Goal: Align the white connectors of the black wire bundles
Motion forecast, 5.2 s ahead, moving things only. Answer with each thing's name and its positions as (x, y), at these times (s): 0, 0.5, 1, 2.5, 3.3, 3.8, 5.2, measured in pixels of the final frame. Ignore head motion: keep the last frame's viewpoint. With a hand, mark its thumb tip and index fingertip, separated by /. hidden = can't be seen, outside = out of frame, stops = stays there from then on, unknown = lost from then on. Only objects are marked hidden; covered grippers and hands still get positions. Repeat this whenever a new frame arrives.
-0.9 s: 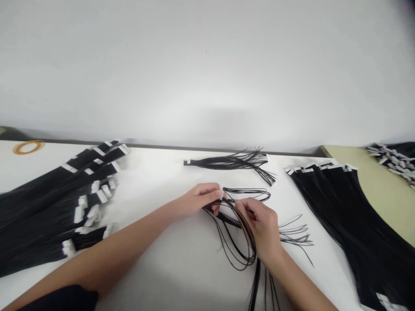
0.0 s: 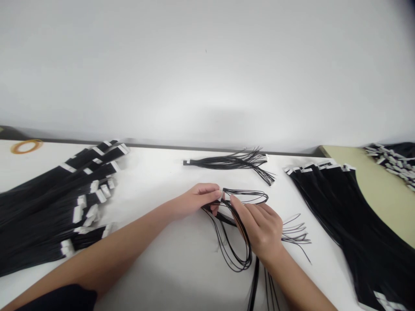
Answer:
left hand: (222, 192)/(222, 203) (223, 194)/(219, 207) (224, 195)/(217, 207) (218, 184)/(216, 196) (211, 173)/(213, 183) (208, 172)/(211, 181) (213, 180)/(216, 188)
right hand: (240, 207)/(232, 195) (236, 205)/(235, 200) (238, 203)/(236, 201) (240, 200)/(241, 190) (236, 201)/(246, 210) (254, 191)/(242, 195) (226, 209)/(222, 209)

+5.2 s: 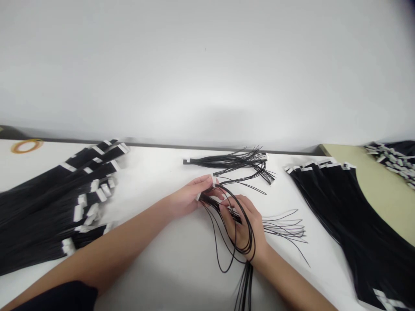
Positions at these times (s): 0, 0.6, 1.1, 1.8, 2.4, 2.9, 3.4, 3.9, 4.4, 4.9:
black wire bundle with white connectors: (235, 216) (236, 219) (237, 220) (237, 224) (237, 224) (237, 224) (237, 224) (237, 228) (237, 229) (237, 224)
left hand: (213, 179)/(216, 187) (214, 177)/(216, 185) (215, 177)/(217, 187) (217, 179)/(218, 191) (217, 180)/(218, 194) (218, 180)/(218, 195) (220, 185)/(219, 198) (224, 195)/(218, 207) (223, 197)/(218, 211) (218, 183)/(217, 196)
right hand: (226, 208)/(222, 207) (260, 203)/(254, 200) (308, 197)/(296, 196) (272, 201)/(268, 193) (257, 200)/(255, 200) (257, 198)/(254, 202) (257, 199)/(251, 198) (246, 206)/(234, 201) (241, 210)/(230, 203) (241, 200)/(242, 186)

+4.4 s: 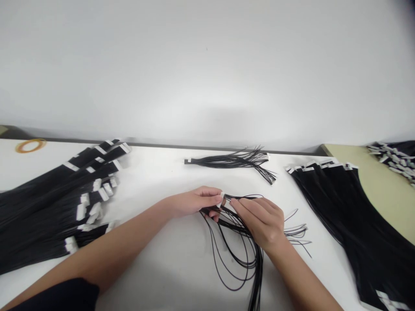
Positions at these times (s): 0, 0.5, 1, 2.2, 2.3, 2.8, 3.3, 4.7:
black wire bundle with white connectors: (239, 229) (238, 223) (237, 221) (235, 220) (235, 220) (236, 220) (237, 220) (238, 223)
left hand: (225, 197)/(219, 211) (219, 182)/(218, 196) (217, 180)/(218, 194) (217, 178)/(218, 190) (216, 177)/(218, 189) (217, 178)/(219, 188) (216, 179)/(219, 188) (218, 180)/(220, 193)
right hand: (242, 210)/(231, 203) (242, 199)/(243, 186) (233, 198)/(231, 194) (222, 210)/(225, 213) (223, 210)/(225, 214) (225, 207)/(225, 213) (242, 205)/(243, 205) (262, 199)/(263, 206)

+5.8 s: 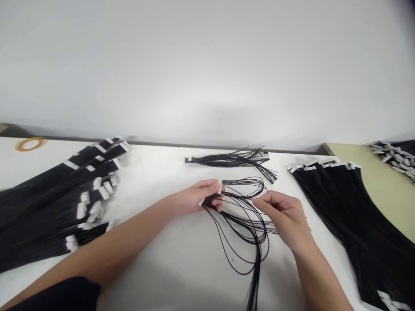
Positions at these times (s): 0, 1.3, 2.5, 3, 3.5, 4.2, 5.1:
left hand: (222, 182)/(223, 195) (224, 186)/(224, 197) (227, 192)/(223, 204) (227, 194)/(223, 204) (227, 193)/(224, 203) (227, 197)/(221, 208) (215, 175)/(218, 184)
right hand: (255, 199)/(259, 210) (256, 205)/(267, 218) (258, 204)/(267, 214) (259, 205)/(267, 215) (255, 203)/(266, 213) (247, 204)/(238, 201) (253, 190)/(258, 179)

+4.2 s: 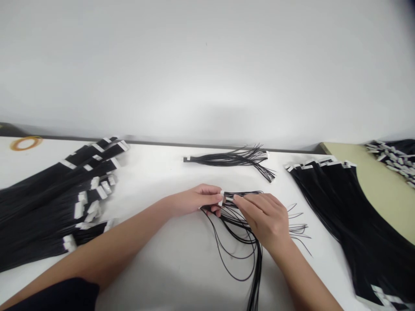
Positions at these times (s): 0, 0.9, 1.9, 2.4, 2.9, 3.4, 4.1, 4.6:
black wire bundle with white connectors: (240, 224) (237, 214) (232, 222) (232, 230) (233, 222) (242, 220) (236, 216) (239, 219)
left hand: (225, 196)/(220, 207) (214, 174)/(216, 184) (218, 183)/(220, 189) (215, 185)/(219, 193) (213, 180)/(218, 188) (219, 184)/(224, 192) (216, 183)/(221, 192) (219, 185)/(223, 195)
right hand: (246, 203)/(237, 200) (251, 189)/(256, 178) (229, 206)/(234, 202) (224, 215)/(220, 212) (221, 210)/(216, 205) (225, 204)/(218, 198) (221, 205)/(214, 201) unknown

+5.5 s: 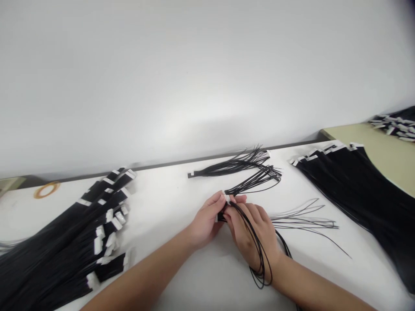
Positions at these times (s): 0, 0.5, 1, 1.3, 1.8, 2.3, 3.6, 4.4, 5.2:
black wire bundle with white connectors: (250, 226) (252, 218) (250, 220) (253, 224) (253, 225) (253, 226) (254, 229) (250, 223) (250, 222)
left hand: (226, 195)/(232, 204) (218, 187)/(224, 193) (221, 188)/(227, 196) (227, 190)/(230, 201) (227, 192)/(229, 203) (228, 193)/(231, 205) (235, 202)/(237, 217) (223, 189)/(226, 198) (220, 186)/(225, 195)
right hand: (231, 214)/(226, 211) (281, 212)/(277, 214) (336, 175)/(328, 178) (322, 174)/(317, 170) (265, 205)/(262, 206) (261, 205)/(258, 208) (254, 212)/(244, 210) (254, 197)/(256, 207) (240, 217)/(239, 220)

